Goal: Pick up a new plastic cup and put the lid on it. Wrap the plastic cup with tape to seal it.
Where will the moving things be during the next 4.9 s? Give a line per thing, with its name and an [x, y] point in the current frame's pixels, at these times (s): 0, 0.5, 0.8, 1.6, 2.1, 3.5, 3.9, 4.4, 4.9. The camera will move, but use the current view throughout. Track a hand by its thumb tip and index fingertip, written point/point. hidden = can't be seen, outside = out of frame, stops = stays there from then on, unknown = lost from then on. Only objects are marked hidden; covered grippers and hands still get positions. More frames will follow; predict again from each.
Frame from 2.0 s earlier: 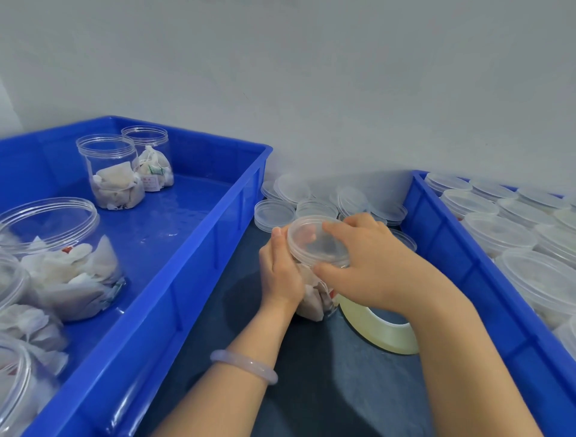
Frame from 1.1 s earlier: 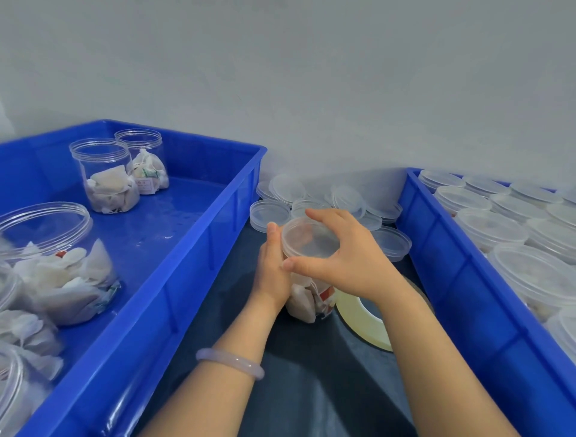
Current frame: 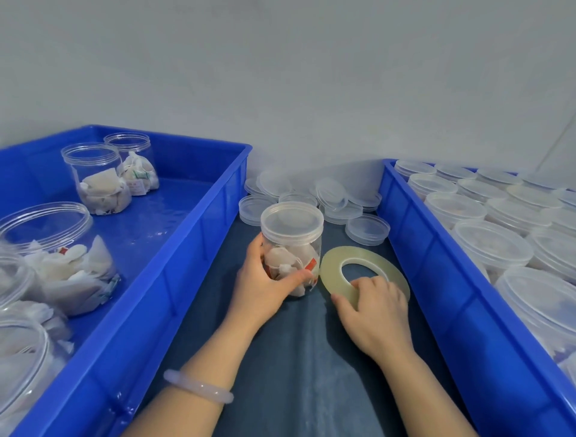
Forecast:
clear plastic cup of tea bags with red tags: [292, 259] [273, 241] [273, 241] [273, 241] [273, 241] [273, 241] [278, 243] [280, 259] [284, 263]
translucent round plastic lid: [292, 221] [273, 214] [273, 214] [273, 214] [273, 214] [273, 214] [275, 212] [278, 218] [282, 224]
yellowish roll of tape: [364, 276] [338, 270] [334, 275] [350, 277] [329, 226] [333, 245] [329, 240] [332, 240] [343, 244]
left hand: [309, 272]/[277, 231] [325, 267]/[296, 236] [307, 268]/[312, 263] [310, 274]/[315, 277] [289, 238]/[287, 242] [303, 239]/[309, 225] [284, 230]/[284, 216] [287, 243]/[263, 201] [288, 247]/[267, 204]
right hand: [335, 288]/[348, 283] [333, 280]/[347, 292] [327, 286]/[342, 294] [326, 291]/[306, 254] [302, 233]/[305, 207] [312, 245]/[309, 243] [309, 244]/[307, 253] [308, 243]/[307, 248] [302, 244]/[309, 250]

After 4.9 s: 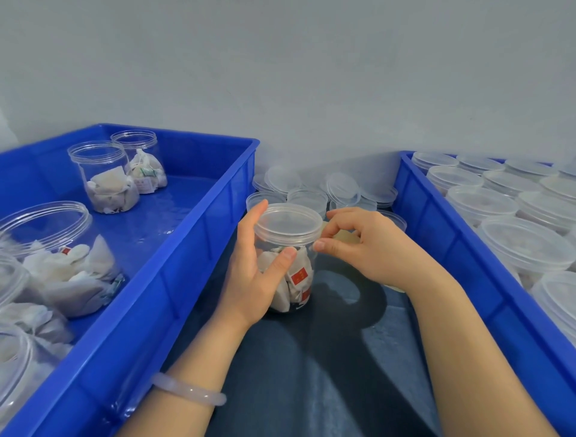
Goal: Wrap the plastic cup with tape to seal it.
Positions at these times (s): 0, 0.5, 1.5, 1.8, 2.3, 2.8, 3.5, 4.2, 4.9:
clear plastic cup of tea bags with red tags: [287, 266] [284, 271] [278, 283] [280, 291] [291, 294] [278, 286] [283, 289] [266, 286] [285, 300]
translucent round plastic lid: [288, 222] [281, 228] [273, 230] [277, 234] [287, 236] [278, 230] [285, 232] [264, 229] [287, 242]
yellowish roll of tape: [353, 245] [350, 251] [356, 266] [364, 270] [366, 278] [365, 273] [375, 278] [339, 248] [371, 267]
left hand: [293, 247]/[271, 201] [313, 272]/[272, 216] [288, 254]/[264, 211] [286, 256]/[271, 215] [302, 266]/[284, 222] [280, 245]/[264, 215] [289, 248]/[275, 224] [298, 239]/[260, 215] [300, 258]/[286, 223]
right hand: [309, 243]/[317, 250] [297, 253]/[318, 247] [309, 260]/[303, 226] [310, 249]/[308, 230] [316, 253]/[304, 213] [320, 251]/[318, 240] [312, 240]/[315, 235] [304, 252]/[305, 231] [322, 256]/[313, 219]

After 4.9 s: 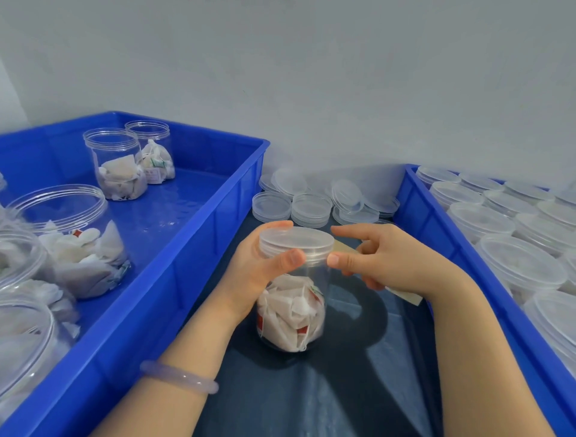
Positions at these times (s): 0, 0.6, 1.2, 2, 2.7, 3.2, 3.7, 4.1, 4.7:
clear plastic cup of tea bags with red tags: [292, 296] [293, 275] [292, 281] [293, 276] [293, 276] [293, 291] [296, 297] [304, 288] [297, 300]
translucent round plastic lid: [296, 241] [303, 229] [294, 233] [295, 230] [294, 230] [299, 236] [303, 241] [303, 234] [296, 244]
yellowish roll of tape: [375, 272] [389, 286] [378, 283] [380, 278] [381, 277] [387, 274] [388, 284] [382, 274] [390, 279]
left hand: [312, 257]/[294, 224] [323, 256]/[281, 204] [325, 263]/[283, 213] [320, 261]/[275, 205] [320, 258]/[280, 208] [321, 259]/[298, 230] [312, 261]/[305, 236] [313, 253]/[292, 220] [310, 254]/[296, 231]
right hand: [332, 257]/[321, 222] [314, 247]/[310, 246] [321, 253]/[314, 237] [321, 250]/[316, 233] [320, 248]/[318, 232] [333, 257]/[324, 237] [329, 257]/[318, 244] [312, 255]/[338, 241] [334, 260]/[323, 232]

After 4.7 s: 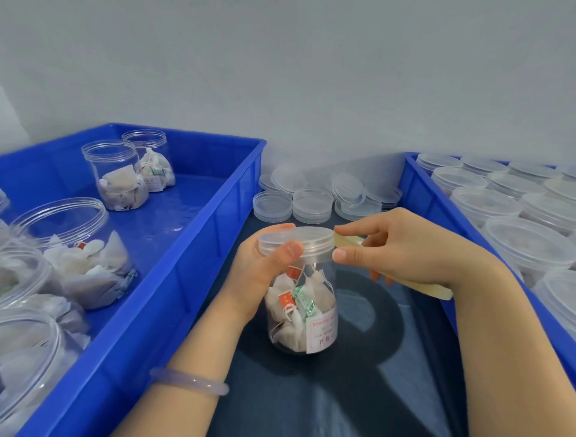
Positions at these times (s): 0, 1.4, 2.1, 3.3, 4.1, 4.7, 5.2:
clear plastic cup of tea bags with red tags: [301, 297] [306, 304] [303, 292] [303, 304] [305, 298] [314, 279] [294, 255]
translucent round plastic lid: [296, 241] [303, 244] [305, 239] [309, 253] [321, 249] [313, 228] [308, 215]
yellowish roll of tape: [392, 269] [394, 276] [394, 276] [383, 282] [380, 253] [405, 254] [374, 270]
left hand: [309, 250]/[296, 228] [323, 264]/[305, 224] [336, 276]/[289, 197] [327, 295]/[314, 242] [350, 260]/[350, 223] [343, 229]/[359, 206] [328, 224]/[335, 178]
right hand: [334, 255]/[323, 227] [343, 265]/[323, 222] [319, 266]/[331, 223] [338, 286]/[327, 229] [337, 265]/[344, 260] [359, 244]/[352, 245] [327, 273]/[322, 273]

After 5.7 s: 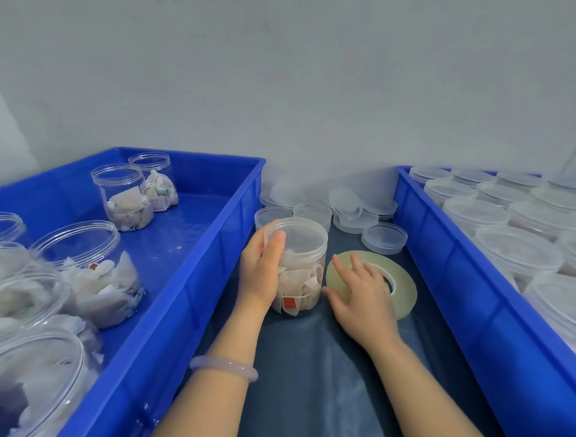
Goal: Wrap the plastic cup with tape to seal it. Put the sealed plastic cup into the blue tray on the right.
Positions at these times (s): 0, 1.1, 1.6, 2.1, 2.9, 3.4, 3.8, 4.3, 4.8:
clear plastic cup of tea bags with red tags: [297, 275] [308, 286] [305, 286] [306, 292] [412, 289] outside outside outside hidden
translucent round plastic lid: [296, 237] [309, 244] [308, 244] [306, 250] [421, 208] outside outside outside hidden
left hand: [278, 232]/[289, 224] [290, 209]/[307, 210] [305, 219]/[314, 214] [296, 218]/[312, 222] [377, 165]/[428, 158] outside outside outside [389, 168]/[392, 168]
right hand: [328, 285]/[334, 251] [336, 214]/[313, 227] [329, 217]/[331, 202] [314, 225]/[314, 211] [468, 167]/[436, 143] outside outside outside [393, 179]/[387, 170]

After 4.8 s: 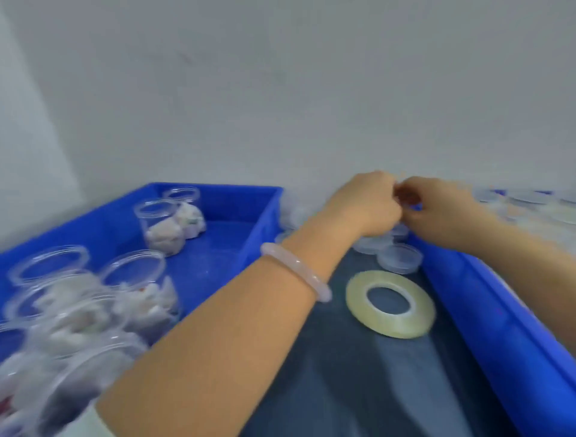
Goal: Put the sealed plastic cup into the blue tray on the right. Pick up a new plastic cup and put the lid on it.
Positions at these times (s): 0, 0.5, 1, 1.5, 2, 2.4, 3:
clear plastic cup of white tea bags: [142, 296] [139, 302] [185, 283] [189, 275] [245, 178] [315, 281] [314, 285]
clear plastic cup of white tea bags: [54, 279] [43, 276] [122, 274] [132, 272] [163, 275] stops
left hand: [391, 197]/[394, 196] [126, 274]/[127, 267] [167, 244]/[158, 242] [140, 250]/[163, 240] [225, 104]/[234, 120] [288, 230]/[308, 241] [274, 244]/[300, 243]
right hand: [396, 206]/[391, 198] [131, 287]/[132, 252] [173, 275]/[194, 269] [180, 265]/[199, 261] [246, 155]/[263, 156] [361, 266]/[355, 245] [386, 240]/[391, 242]

